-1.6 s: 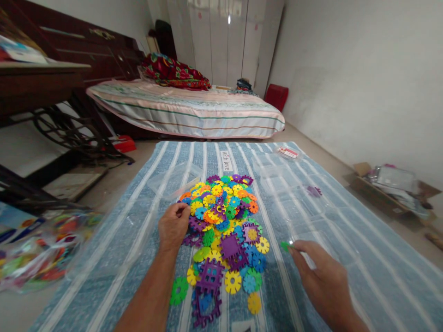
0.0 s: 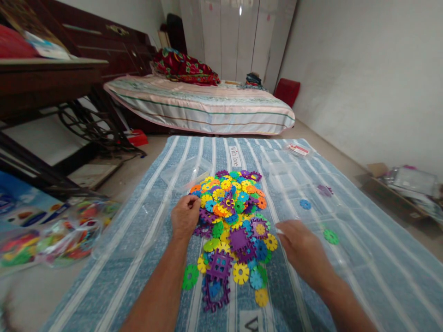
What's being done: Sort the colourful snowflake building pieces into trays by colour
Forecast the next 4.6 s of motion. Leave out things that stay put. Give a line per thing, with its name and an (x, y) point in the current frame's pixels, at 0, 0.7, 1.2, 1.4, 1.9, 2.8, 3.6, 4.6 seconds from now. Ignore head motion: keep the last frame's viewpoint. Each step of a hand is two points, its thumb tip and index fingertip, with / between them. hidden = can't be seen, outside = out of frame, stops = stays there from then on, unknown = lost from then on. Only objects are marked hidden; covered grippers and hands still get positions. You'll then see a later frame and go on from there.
yellow snowflake piece: (271, 242) (268, 240) (282, 185) stops
purple square frame piece: (260, 228) (260, 228) (260, 228) (260, 228) (260, 227) (260, 226) (257, 226) (345, 177)
right hand: (283, 232)/(276, 233) (278, 246)/(264, 241) (290, 189)/(284, 189) (262, 222)/(259, 228) (265, 241)/(259, 240) (267, 238)/(260, 229) (266, 234)/(259, 228) (345, 180)/(343, 181)

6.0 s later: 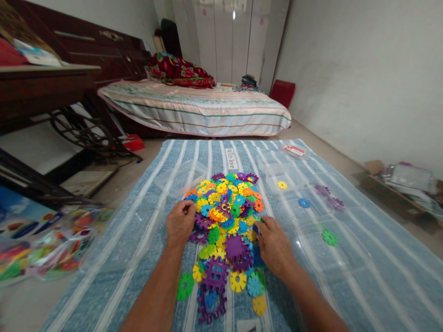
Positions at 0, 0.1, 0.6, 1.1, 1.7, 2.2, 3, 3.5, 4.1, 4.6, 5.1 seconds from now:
blue snowflake piece: (254, 235) (254, 235) (258, 234) (289, 208) (301, 204) (301, 204) (301, 204) (301, 204) hidden hidden hidden
solid purple square piece: (235, 246) (235, 246) (235, 246) (235, 246) (233, 252) (301, 200) (327, 197) stops
blue snowflake piece: hidden hidden hidden (260, 260) (260, 260) (260, 260) (263, 256) (265, 251) (300, 209) stops
blue snowflake piece: hidden hidden hidden hidden hidden hidden hidden (258, 261) (260, 258) (262, 260) (297, 208)
right hand: (263, 235)/(254, 227) (263, 235)/(253, 225) (259, 240)/(254, 231) (290, 211)/(288, 210) (242, 249)/(240, 244) (311, 198)/(312, 200) (265, 254)/(261, 252) (271, 255)/(272, 263) (263, 265)/(258, 258) (265, 263)/(261, 266) (298, 213)/(295, 212)

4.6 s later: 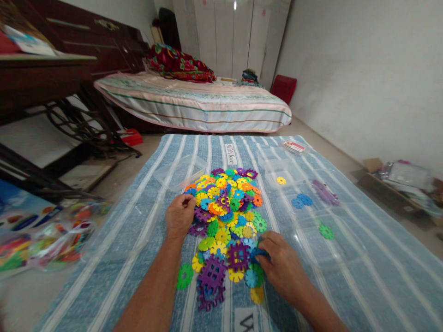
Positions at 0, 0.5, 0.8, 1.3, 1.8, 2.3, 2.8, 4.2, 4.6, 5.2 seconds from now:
blue snowflake piece: (259, 252) (294, 203) (296, 198) (296, 198) (296, 198) (296, 198) (296, 198) hidden hidden hidden
green snowflake piece: hidden (260, 250) (260, 250) (264, 248) (317, 234) (320, 239) stops
light blue snowflake piece: hidden (252, 251) (252, 251) (252, 251) (252, 251) (252, 251) (252, 255) (267, 171) (268, 161) (268, 161)
right hand: (262, 255)/(258, 258) (295, 207)/(292, 206) (272, 234)/(267, 237) (267, 252)/(263, 252) (310, 233)/(312, 229) (260, 258)/(252, 245) (260, 257)/(260, 258) (267, 170)/(275, 178) (273, 154)/(274, 161) (259, 246)/(255, 246)

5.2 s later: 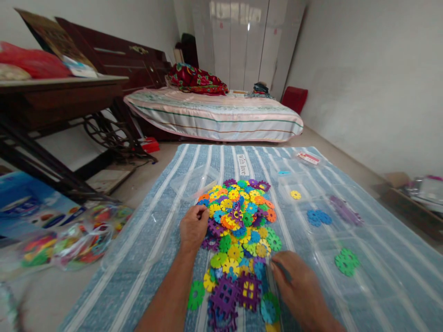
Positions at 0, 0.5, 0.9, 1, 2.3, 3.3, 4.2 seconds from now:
purple square window piece: (248, 290) (248, 290) (248, 290) (248, 290) (248, 290) (248, 290) (269, 266)
right hand: (276, 266)/(271, 266) (277, 272)/(272, 276) (275, 268)/(272, 275) (274, 264)/(271, 269) (271, 252)/(269, 259) (266, 264)/(263, 267) (278, 266)/(277, 269)

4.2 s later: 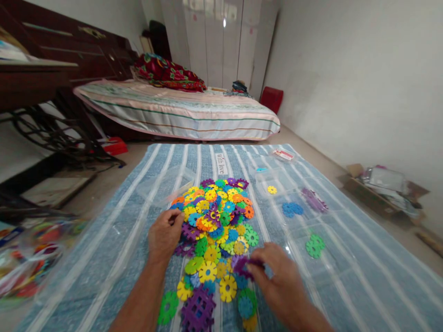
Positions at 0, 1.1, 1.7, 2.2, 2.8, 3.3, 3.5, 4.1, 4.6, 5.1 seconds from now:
purple square window piece: (244, 267) (330, 205) stops
clear plastic tray: (172, 186) (172, 186) (172, 186) (172, 186) (172, 186) (172, 186) (172, 186) (177, 183) (224, 166) (226, 167)
left hand: (182, 215)/(181, 216) (181, 217)/(183, 219) (181, 218)/(182, 219) (178, 220)/(181, 223) (179, 218)/(182, 221) (178, 214)/(178, 213) (173, 207)/(175, 202) (172, 187)/(174, 189) (221, 176)/(221, 179) (221, 182)/(225, 178)
right hand: (253, 264)/(252, 268) (240, 265)/(236, 268) (231, 216)/(231, 212) (217, 189)/(225, 188) (215, 220)/(215, 216) (239, 221)/(241, 214) (236, 224)/(236, 216) stops

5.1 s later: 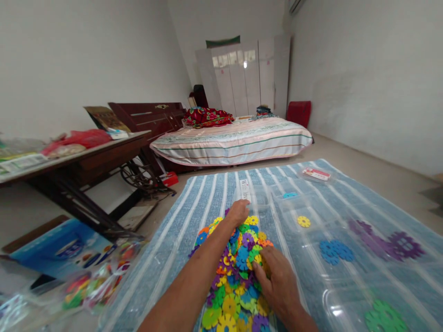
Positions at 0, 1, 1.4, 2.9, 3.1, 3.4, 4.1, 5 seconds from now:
orange snowflake piece: (267, 243) (267, 243) (267, 243) (256, 199) stops
purple snowflake piece: hidden hidden hidden (254, 241) (254, 241) (254, 241) (261, 240) (386, 234)
left hand: (247, 210)/(250, 205) (246, 226)/(243, 226) (256, 238)/(259, 237) (251, 203)/(254, 204) (250, 199)/(250, 196) (247, 234)/(248, 236) (261, 238)/(257, 236) (348, 207)/(340, 204)
right hand: (257, 264)/(257, 255) (256, 268)/(258, 253) (255, 271)/(255, 256) (275, 258)/(274, 245) (275, 258)/(275, 245) (275, 259)/(275, 243) (276, 259)/(274, 243) (272, 251)/(267, 245)

